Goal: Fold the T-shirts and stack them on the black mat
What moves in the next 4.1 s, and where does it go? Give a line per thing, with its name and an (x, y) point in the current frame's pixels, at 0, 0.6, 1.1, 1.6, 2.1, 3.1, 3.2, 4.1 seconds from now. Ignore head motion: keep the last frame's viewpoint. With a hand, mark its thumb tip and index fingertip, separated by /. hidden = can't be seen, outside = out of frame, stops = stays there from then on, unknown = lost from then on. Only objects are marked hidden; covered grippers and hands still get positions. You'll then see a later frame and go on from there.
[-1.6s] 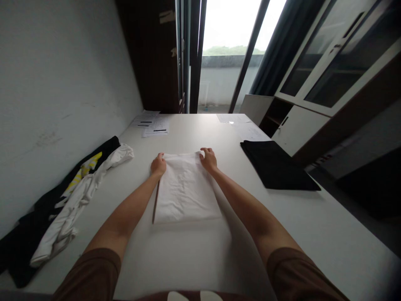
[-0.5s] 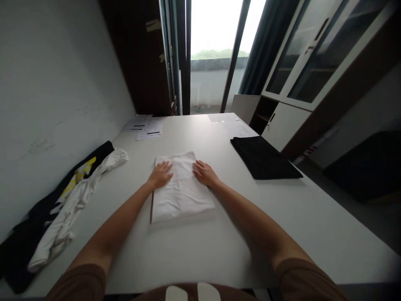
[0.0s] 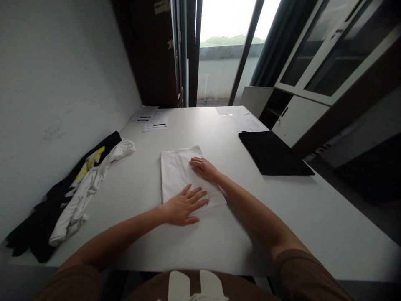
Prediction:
left hand: (199, 222)/(210, 204) (196, 207)/(206, 193) (203, 209)/(209, 195) (217, 227)/(229, 215) (184, 188)/(185, 177) (167, 181)/(166, 171) (163, 179)/(161, 170) (161, 172)/(155, 166)
right hand: (193, 167)/(189, 163) (191, 165)/(190, 156) (195, 160)/(195, 153) (196, 160)/(194, 154) (197, 161)/(195, 155) (197, 161)/(200, 154) (205, 159)/(208, 154) (199, 162)/(201, 159)

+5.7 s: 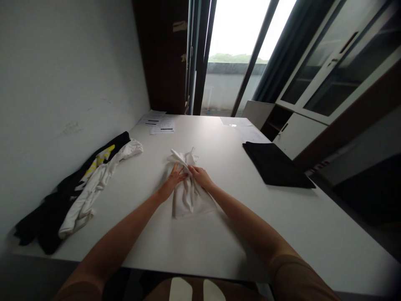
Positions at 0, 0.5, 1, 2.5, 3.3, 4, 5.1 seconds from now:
folded white T-shirt: (187, 184) (187, 183) (191, 187) (266, 161) (284, 161) hidden (281, 160)
left hand: (176, 170)/(177, 161) (177, 173)/(179, 166) (176, 179)/(179, 175) (177, 177)/(177, 167) (176, 178)/(176, 171) (176, 178)/(176, 172) (176, 179)/(177, 176)
right hand: (188, 167)/(184, 170) (189, 175)/(186, 173) (191, 177)/(189, 178) (269, 150)/(268, 150) (281, 147)/(282, 147) unknown

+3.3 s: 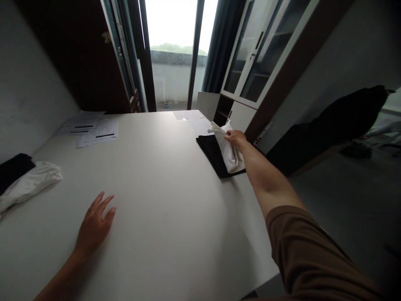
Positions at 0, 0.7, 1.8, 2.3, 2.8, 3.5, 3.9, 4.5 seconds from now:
crumpled white T-shirt: (28, 184) (28, 184) (28, 184) (28, 184) (28, 184) outside outside (133, 188)
left hand: (113, 208)/(114, 197) (112, 209)/(114, 199) (115, 209)/(118, 201) (116, 209)/(119, 202) (117, 209)/(121, 203) (1, 229)/outside (78, 199)/(80, 196) (128, 188)/(129, 181)

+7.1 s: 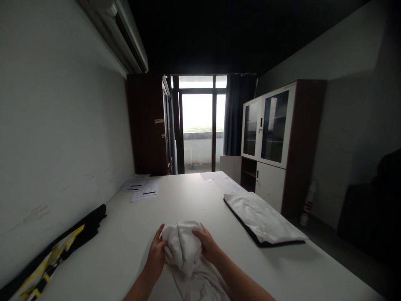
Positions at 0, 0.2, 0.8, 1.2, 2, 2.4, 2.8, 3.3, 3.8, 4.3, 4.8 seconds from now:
crumpled white T-shirt: (190, 261) (190, 261) (187, 258) (186, 258) (187, 263) (186, 264) (180, 262) (186, 263) (188, 274) (191, 284) (193, 281)
left hand: (168, 242)/(164, 224) (163, 237)/(164, 226) (153, 231)/(151, 231) (155, 232)/(153, 226) (166, 246)/(163, 236) (163, 246)/(168, 237) (145, 238)/(147, 231) (178, 259)/(181, 248) (175, 250)/(173, 257) outside/(204, 285) outside
right hand: (193, 232)/(192, 227) (197, 228)/(198, 228) (207, 224)/(206, 226) (209, 222)/(207, 214) (206, 237)/(204, 227) (205, 250)/(199, 239) (213, 230)/(207, 225) (200, 233)/(198, 236) (189, 253)/(189, 243) (193, 243)/(196, 243) (197, 238)/(196, 236)

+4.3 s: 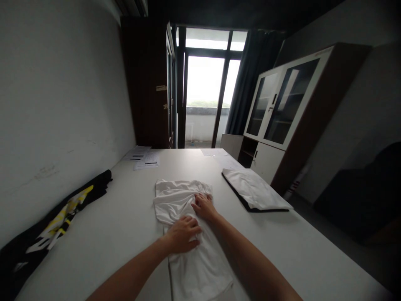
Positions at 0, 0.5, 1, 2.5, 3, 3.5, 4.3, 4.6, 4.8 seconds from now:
crumpled white T-shirt: (190, 232) (192, 231) (196, 233) (195, 243) (198, 252) (187, 243) (172, 232) (172, 232) (178, 227)
left hand: (199, 244)/(201, 234) (220, 284)/(218, 281) (171, 208)/(170, 200) (180, 205)/(179, 200) (192, 214)/(198, 215) unknown
right hand: (193, 205)/(195, 205) (196, 201)/(196, 200) (208, 194)/(208, 192) (193, 196)/(190, 197) (195, 204)/(192, 199) (213, 183)/(213, 186) (201, 198)/(198, 197) (194, 201)/(193, 197) (206, 194)/(208, 193)

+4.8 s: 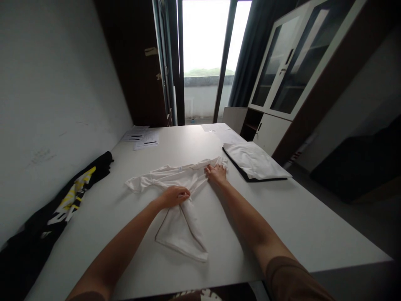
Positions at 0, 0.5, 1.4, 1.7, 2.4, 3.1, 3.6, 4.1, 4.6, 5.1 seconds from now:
crumpled white T-shirt: (180, 199) (174, 184) (180, 196) (181, 197) (180, 195) (171, 186) (171, 180) (174, 179) (174, 185) (175, 186)
left hand: (188, 197)/(190, 197) (161, 180)/(156, 186) (190, 228)/(188, 232) (187, 192)/(190, 197) (174, 185)/(173, 178) (176, 182)/(179, 182) (186, 202)/(192, 188) (166, 186)/(171, 189) (172, 197)/(166, 207) (182, 192)/(177, 180)
right hand: (206, 169)/(209, 168) (212, 169)/(215, 166) (204, 170)/(208, 162) (208, 168)/(211, 160) (200, 171)/(199, 172) (183, 195)/(180, 192) (196, 178)/(193, 177) (210, 163)/(208, 165) (198, 169)/(200, 174) (194, 177)/(193, 180)

